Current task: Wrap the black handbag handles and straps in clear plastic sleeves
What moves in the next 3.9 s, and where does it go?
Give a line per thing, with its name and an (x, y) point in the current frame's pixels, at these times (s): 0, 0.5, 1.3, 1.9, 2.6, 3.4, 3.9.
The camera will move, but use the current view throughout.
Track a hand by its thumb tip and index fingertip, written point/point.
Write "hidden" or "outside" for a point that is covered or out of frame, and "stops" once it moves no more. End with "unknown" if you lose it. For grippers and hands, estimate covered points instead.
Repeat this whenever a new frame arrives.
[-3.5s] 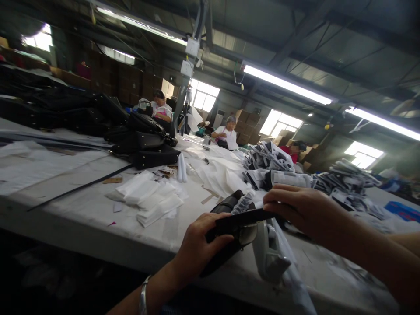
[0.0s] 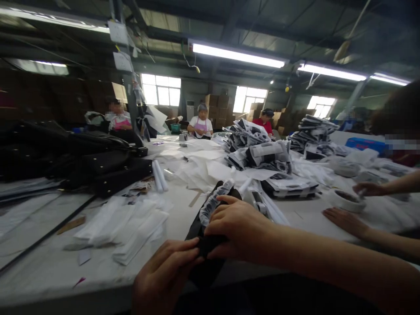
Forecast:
black handbag: (209, 238) (202, 242) (215, 250) (232, 266) (221, 265) (216, 252) (220, 243)
long clear plastic sleeve: (214, 201) (209, 197) (229, 196) (235, 195) (225, 199) (224, 197) (220, 189)
right hand: (210, 259)/(208, 242) (212, 252)/(206, 237) (233, 201)/(223, 214) (244, 182)/(232, 179) (237, 191)/(227, 178) (195, 241)/(189, 238) (203, 249)/(196, 235)

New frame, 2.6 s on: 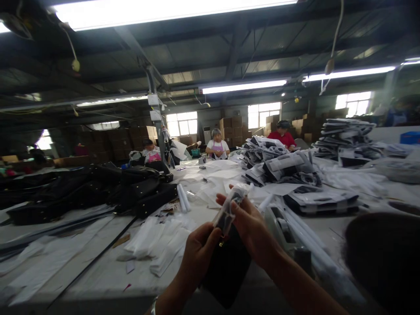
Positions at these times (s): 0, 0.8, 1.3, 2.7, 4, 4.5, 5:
black handbag: (228, 261) (226, 253) (232, 250) (226, 246) (232, 241) (227, 239) (228, 240)
long clear plastic sleeve: (228, 208) (229, 207) (228, 202) (227, 203) (226, 190) (223, 190) (226, 193)
left hand: (221, 231)/(225, 241) (218, 223)/(224, 219) (215, 230)/(215, 216) (207, 255)/(210, 252) (211, 251)/(212, 245) (207, 250)/(211, 245) (211, 250)/(211, 247)
right hand: (234, 200)/(229, 192) (209, 244)/(205, 243) (218, 255)/(212, 242) (217, 250)/(215, 250) (218, 249)/(215, 242) (216, 249)/(215, 239) (217, 250)/(216, 245)

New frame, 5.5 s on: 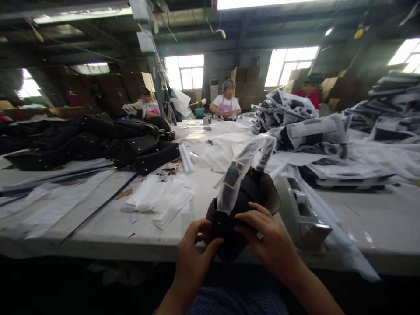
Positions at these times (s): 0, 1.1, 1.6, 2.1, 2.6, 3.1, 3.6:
black handbag: (243, 212) hidden hidden (241, 202) stops
long clear plastic sleeve: (244, 162) hidden hidden (245, 148) (241, 147) (248, 151) (246, 149)
short clear plastic sleeve: hidden hidden (150, 196) (157, 215) (181, 232) (179, 251) (174, 260)
left hand: (217, 237)/(210, 228) (152, 194)/(152, 192) (147, 193)/(149, 193) (155, 209)/(159, 206) (179, 232)/(184, 214) (187, 192)/(192, 192) (179, 235)/(187, 218)

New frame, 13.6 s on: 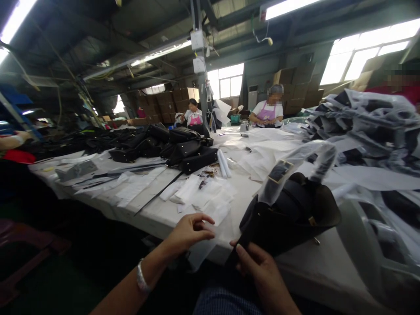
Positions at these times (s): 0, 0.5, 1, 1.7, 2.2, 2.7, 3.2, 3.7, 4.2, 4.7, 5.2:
long clear plastic sleeve: (297, 157) (292, 158) (296, 158) (305, 162) (296, 157) (294, 157) (289, 157) (287, 158) (291, 159) (289, 156) (292, 160)
clear plastic sleeve: (202, 245) (203, 272) (206, 272) (204, 273) (218, 268) (238, 244) (237, 243) (247, 228) (247, 232) (247, 235) (251, 231)
left hand: (215, 236)/(214, 225) (216, 255)/(217, 260) (221, 251)/(216, 253) (217, 262)/(209, 260) (233, 240)/(230, 242) (253, 217)/(252, 219) (243, 228)/(243, 229) (242, 236)/(249, 231) (242, 257)/(255, 245) (248, 234)/(247, 234) (259, 239)/(249, 235)
right hand: (237, 245)/(230, 245) (232, 245)/(227, 255) (234, 245)/(237, 271) (232, 239)/(230, 258) (244, 240)/(237, 249) (249, 229)/(246, 242) (248, 227)/(246, 239) (249, 224)/(249, 242) (249, 227)/(251, 248) (251, 226)/(251, 248) (397, 255)/(393, 243)

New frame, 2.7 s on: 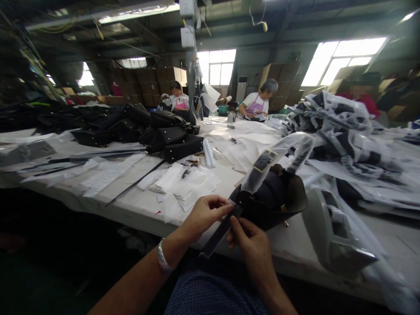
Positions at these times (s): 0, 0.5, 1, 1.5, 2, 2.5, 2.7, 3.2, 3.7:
black handbag: (270, 197) (267, 196) (266, 198) (268, 198) (271, 200) (267, 206) stops
long clear plastic sleeve: (279, 149) (273, 149) (273, 150) (276, 151) (274, 148) (276, 152) (275, 154) (275, 153) (272, 154)
clear plastic sleeve: (219, 232) (218, 231) (229, 217) (228, 220) (228, 223) (232, 219) stops
left hand: (235, 207)/(234, 208) (224, 217)/(224, 217) (223, 225)/(231, 219) (221, 244)/(235, 232) (229, 222)/(228, 222) (239, 226)/(230, 223) stops
right hand: (231, 218)/(227, 230) (230, 216)/(226, 226) (231, 213)/(229, 230) (231, 215)/(231, 235) (232, 215)/(231, 235) (348, 234)/(345, 225) (366, 239)/(359, 244) (398, 251)/(383, 248) (360, 273)/(360, 273)

